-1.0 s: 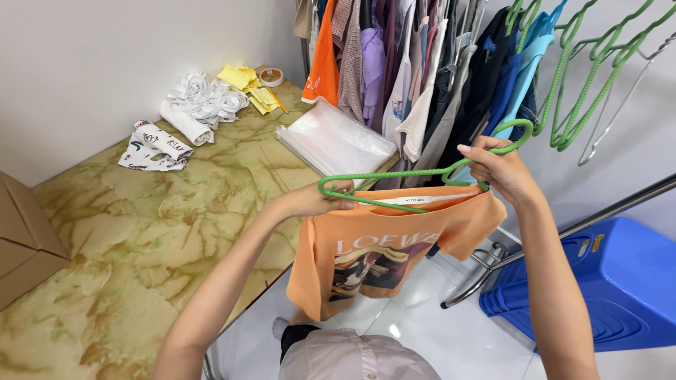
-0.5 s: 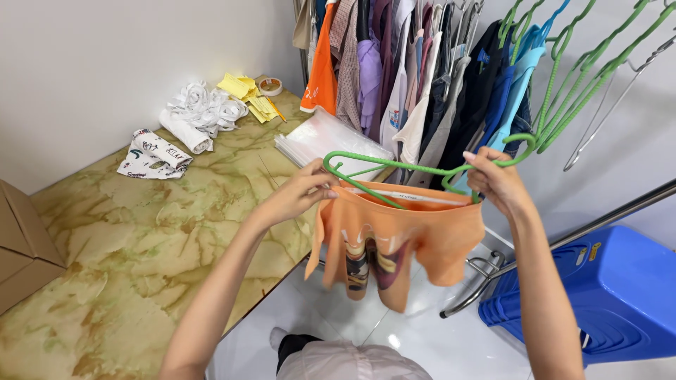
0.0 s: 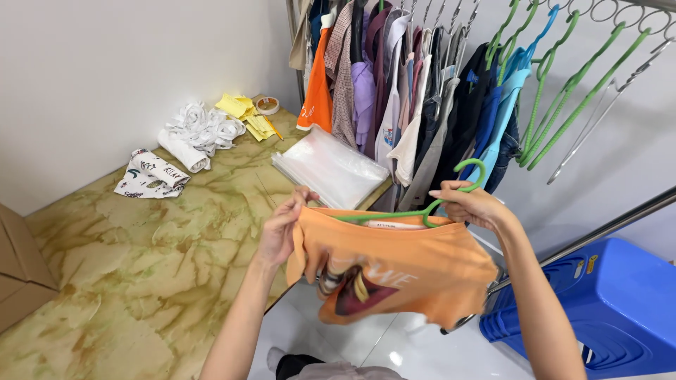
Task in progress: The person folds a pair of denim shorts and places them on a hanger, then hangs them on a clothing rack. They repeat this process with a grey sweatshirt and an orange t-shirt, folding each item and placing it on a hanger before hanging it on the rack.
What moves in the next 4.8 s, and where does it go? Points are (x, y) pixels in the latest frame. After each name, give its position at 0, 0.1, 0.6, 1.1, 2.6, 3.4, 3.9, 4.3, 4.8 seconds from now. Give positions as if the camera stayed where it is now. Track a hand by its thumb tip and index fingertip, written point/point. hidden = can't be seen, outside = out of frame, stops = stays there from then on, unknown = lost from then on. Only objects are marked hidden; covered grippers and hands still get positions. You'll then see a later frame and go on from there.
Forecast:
orange printed t-shirt: (389, 266) (398, 268) (398, 271) (396, 259) (419, 270) (535, 334) (527, 307) (525, 299) (477, 229)
green plastic hanger with round loop: (428, 215) (427, 216) (424, 204) (418, 201) (453, 209) (530, 232) (541, 189) (546, 190) (534, 120)
green plastic hanger: (537, 93) (537, 93) (537, 93) (537, 93) (537, 93) (537, 93) (537, 93) (523, 98) (521, 90)
dark denim shorts: (506, 146) (506, 146) (506, 146) (506, 146) (506, 146) (506, 146) (506, 146) (513, 136) (520, 110)
left hand: (300, 203)/(299, 211) (323, 220)/(316, 226) (332, 255)/(328, 244) (354, 227)/(340, 225) (384, 216)/(380, 209) (454, 199)/(461, 190) (507, 169)/(534, 147) (489, 168)/(498, 154) (478, 155)/(480, 151)
right hand: (433, 194)/(450, 204) (427, 195)/(448, 206) (424, 177)/(441, 190) (417, 172)/(430, 186) (488, 234)/(481, 231) (562, 279)/(555, 281) (553, 222)/(527, 206) (554, 209)/(534, 204) (512, 139)/(510, 133)

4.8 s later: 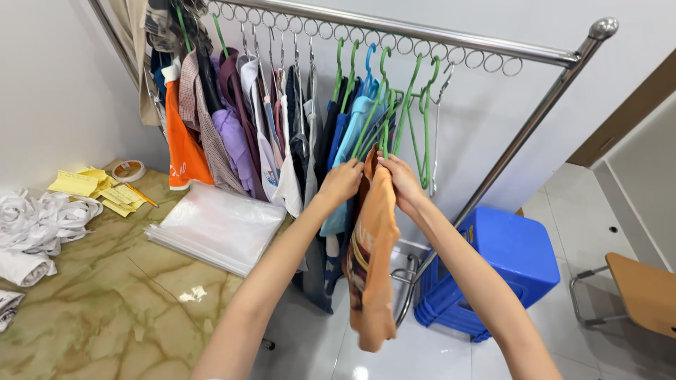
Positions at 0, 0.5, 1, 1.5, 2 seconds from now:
orange printed t-shirt: (375, 248) (360, 242) (390, 223) (381, 197) (369, 167)
green plastic hanger with round loop: (387, 142) (395, 145) (395, 122) (396, 103) (378, 100)
dark denim shorts: (374, 135) (368, 185) (363, 214) (355, 219) (333, 252)
left hand: (361, 175)/(361, 171) (372, 177)/(374, 165) (379, 173)/(379, 166) (380, 172)/(380, 164) (330, 193)/(331, 186)
right hand: (378, 159)/(376, 153) (385, 160)/(386, 156) (394, 140)/(387, 141) (393, 125)/(400, 118) (331, 168)/(331, 150)

